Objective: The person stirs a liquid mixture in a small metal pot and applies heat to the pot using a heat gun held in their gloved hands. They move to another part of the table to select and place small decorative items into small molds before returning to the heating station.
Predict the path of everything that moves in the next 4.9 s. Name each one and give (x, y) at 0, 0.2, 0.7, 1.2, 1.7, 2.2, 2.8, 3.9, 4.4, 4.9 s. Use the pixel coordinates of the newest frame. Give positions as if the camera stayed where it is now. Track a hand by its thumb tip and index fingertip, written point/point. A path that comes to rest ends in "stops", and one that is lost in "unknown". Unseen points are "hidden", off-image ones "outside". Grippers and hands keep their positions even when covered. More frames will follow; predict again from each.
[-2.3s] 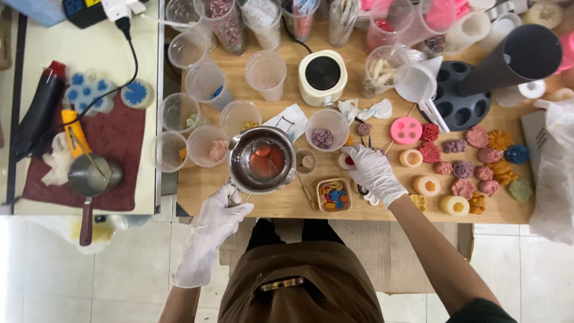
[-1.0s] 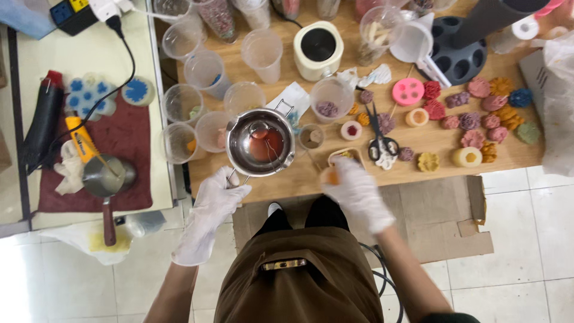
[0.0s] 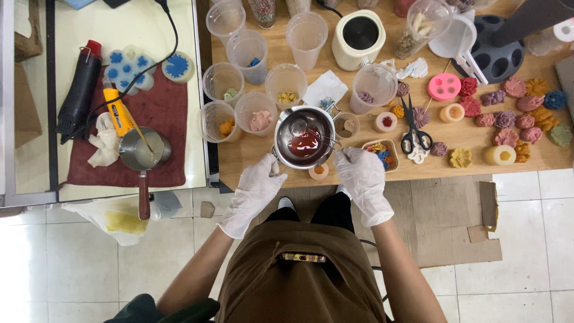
steel melting bowl with spout: (304, 137) (304, 140) (307, 145) (306, 145) (307, 147) (307, 149) (308, 147) (309, 149) stops
small metal spoon: (303, 129) (302, 135) (304, 151) (309, 145) (309, 143) (312, 145) (315, 144) (321, 149) stops
right hand: (335, 151)/(342, 157) (338, 148)/(346, 155) (337, 146)/(345, 150) (339, 147)/(346, 149) (342, 150)/(348, 149) (343, 152)/(349, 151) stops

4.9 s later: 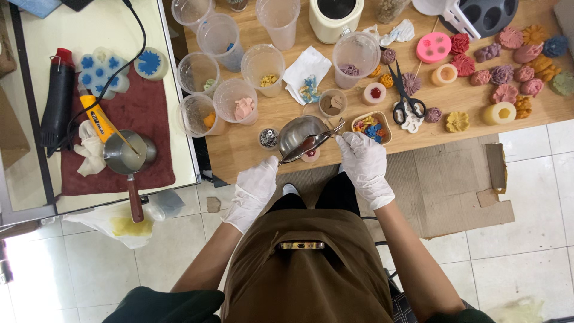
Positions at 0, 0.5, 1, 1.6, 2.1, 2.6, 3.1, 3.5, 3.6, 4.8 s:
steel melting bowl with spout: (303, 138) (305, 139) (305, 137) (306, 137) (305, 137) (288, 131) (292, 125) (292, 125) (290, 126) (247, 146)
small metal spoon: (314, 140) (315, 142) (317, 139) (334, 142) (333, 140) (302, 126) (294, 132) (292, 130) (250, 160) (250, 160)
small round silicone mold: (375, 93) (375, 93) (375, 93) (375, 93) (375, 93) (375, 93) (375, 93) (375, 93) (375, 93) (348, 132)
left hand: (271, 168)/(271, 167) (271, 171)/(272, 167) (272, 167)/(272, 166) (270, 169)/(272, 166) (271, 169)/(273, 165) (278, 169)/(265, 167) (281, 167)/(273, 157) (283, 168)/(273, 155) (283, 168)/(271, 163) (249, 191)/(242, 178)
right hand: (338, 139)/(343, 138) (341, 145)/(346, 145) (342, 145)/(347, 144) (345, 151)/(349, 149) (346, 151)/(349, 150) (342, 142)/(346, 142) (338, 136)/(343, 135) (340, 126)/(347, 122) (361, 113)/(360, 103) (343, 130)/(352, 123)

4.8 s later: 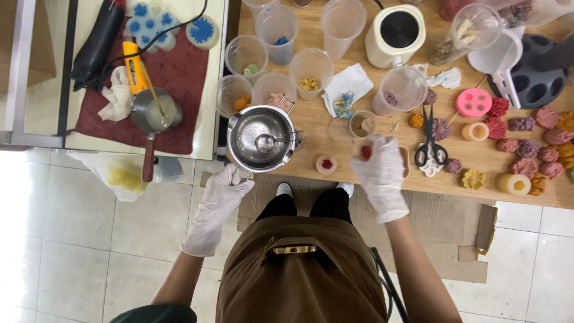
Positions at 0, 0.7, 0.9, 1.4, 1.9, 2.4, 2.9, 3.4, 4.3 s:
steel melting bowl with spout: (261, 139) (211, 151) (207, 153) (224, 148) (231, 143) (250, 138) (253, 137) (266, 140) (275, 143)
small metal spoon: (268, 143) (268, 143) (268, 143) (268, 143) (268, 143) (263, 140) (270, 141) (304, 144) (307, 149)
small round silicone mold: (364, 152) (276, 153) (256, 154) (267, 146) (276, 151) stops
left hand: (251, 184)/(248, 169) (202, 198)/(201, 185) (199, 199)/(197, 182) (215, 192)/(212, 174) (222, 185)/(212, 181) (230, 169)/(230, 168) (236, 172)/(227, 173) (239, 169)/(236, 170) (240, 170)/(241, 168)
right hand: (359, 147)/(370, 144) (242, 163)/(258, 150) (252, 156)/(260, 145) (264, 164)/(264, 131) (274, 165)/(280, 142) (279, 146)/(283, 138) (291, 147)/(287, 145) (299, 157)/(296, 153) (299, 163)/(300, 160)

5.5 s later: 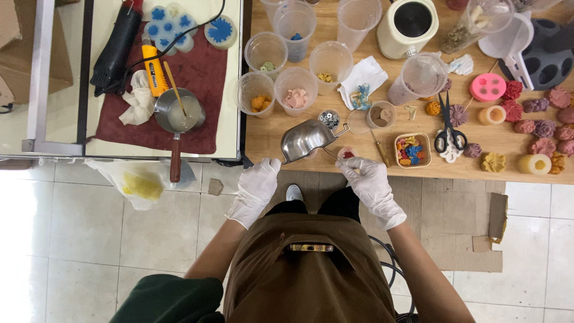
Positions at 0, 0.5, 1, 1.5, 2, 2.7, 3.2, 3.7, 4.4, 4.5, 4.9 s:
steel melting bowl with spout: (307, 139) (308, 142) (306, 140) (301, 139) (295, 131) (374, 70) outside outside outside stops
small metal spoon: (329, 153) (331, 151) (333, 149) (329, 152) (316, 130) (377, 69) (377, 69) (377, 69) hidden hidden hidden
left hand: (272, 166)/(272, 166) (273, 168)/(273, 167) (270, 166)/(269, 167) (267, 167)/(267, 167) (275, 167)/(265, 166) (335, 119)/(327, 116) (397, 31)/(388, 33) (410, 23)/(399, 24) (314, 102)/(298, 77) (283, 114)/(265, 95) (196, 162)/(171, 147)
right hand: (340, 168)/(343, 163) (339, 164)/(339, 158) (343, 162)/(342, 156) (341, 169)/(342, 161) (343, 156)/(339, 149) (543, 92)/(495, 89) (535, 75)/(520, 72) (557, 50)/(540, 55) (458, 64)/(440, 64) (424, 75)/(413, 73) (276, 110)/(269, 97)

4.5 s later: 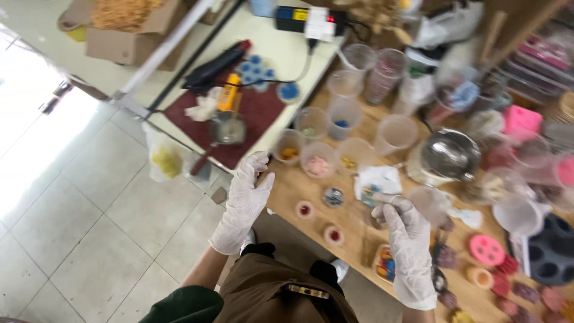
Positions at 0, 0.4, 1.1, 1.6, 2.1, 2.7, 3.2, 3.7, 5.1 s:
black heat gun with red tip: (216, 67) (216, 67) (216, 67) (202, 53) (206, 31) (114, 58) (98, 75) (96, 102) (178, 166)
wooden stirring stick: (217, 114) (217, 114) (220, 117) (229, 113) (222, 110) (206, 113) (206, 113) (206, 113) (232, 127)
left hand: (273, 177)/(266, 157) (191, 174)/(181, 153) (201, 148)/(214, 139) (196, 81)/(197, 68) (206, 54)/(202, 36) (99, 71)/(134, 53) (72, 72)/(101, 65) (58, 95)/(97, 91) (175, 182)/(182, 147)
right hand: (386, 208)/(380, 202) (266, 173)/(267, 160) (244, 114)/(243, 113) (252, 122)/(250, 120) (252, 124)/(252, 121) (234, 126)/(255, 107) (84, 130)/(118, 106) (93, 155)/(113, 131) (245, 129)/(246, 126)

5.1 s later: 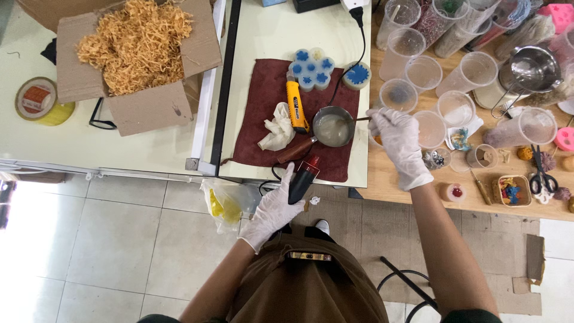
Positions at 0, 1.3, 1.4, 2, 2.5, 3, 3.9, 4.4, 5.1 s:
black heat gun with red tip: (299, 184) (282, 202) (278, 203) (296, 197) (295, 196) (291, 196) (293, 190) stops
wooden stirring stick: (357, 119) (356, 128) (357, 129) (357, 129) (357, 129) (357, 129) (357, 129) (346, 123) (347, 126)
left hand: (302, 202)/(285, 164) (286, 197)/(297, 187) (287, 192)/(297, 183) (320, 207)/(307, 176) (313, 202)/(301, 161) (307, 195)/(307, 160) (309, 190)/(304, 167) stops
right hand: (373, 116)/(368, 114) (383, 134)/(392, 126) (356, 165)/(349, 150) (326, 202)/(315, 192) (333, 179)/(332, 172) (330, 177)/(326, 169) (360, 144)/(370, 131) (353, 129)/(346, 123) (355, 125)/(348, 122)

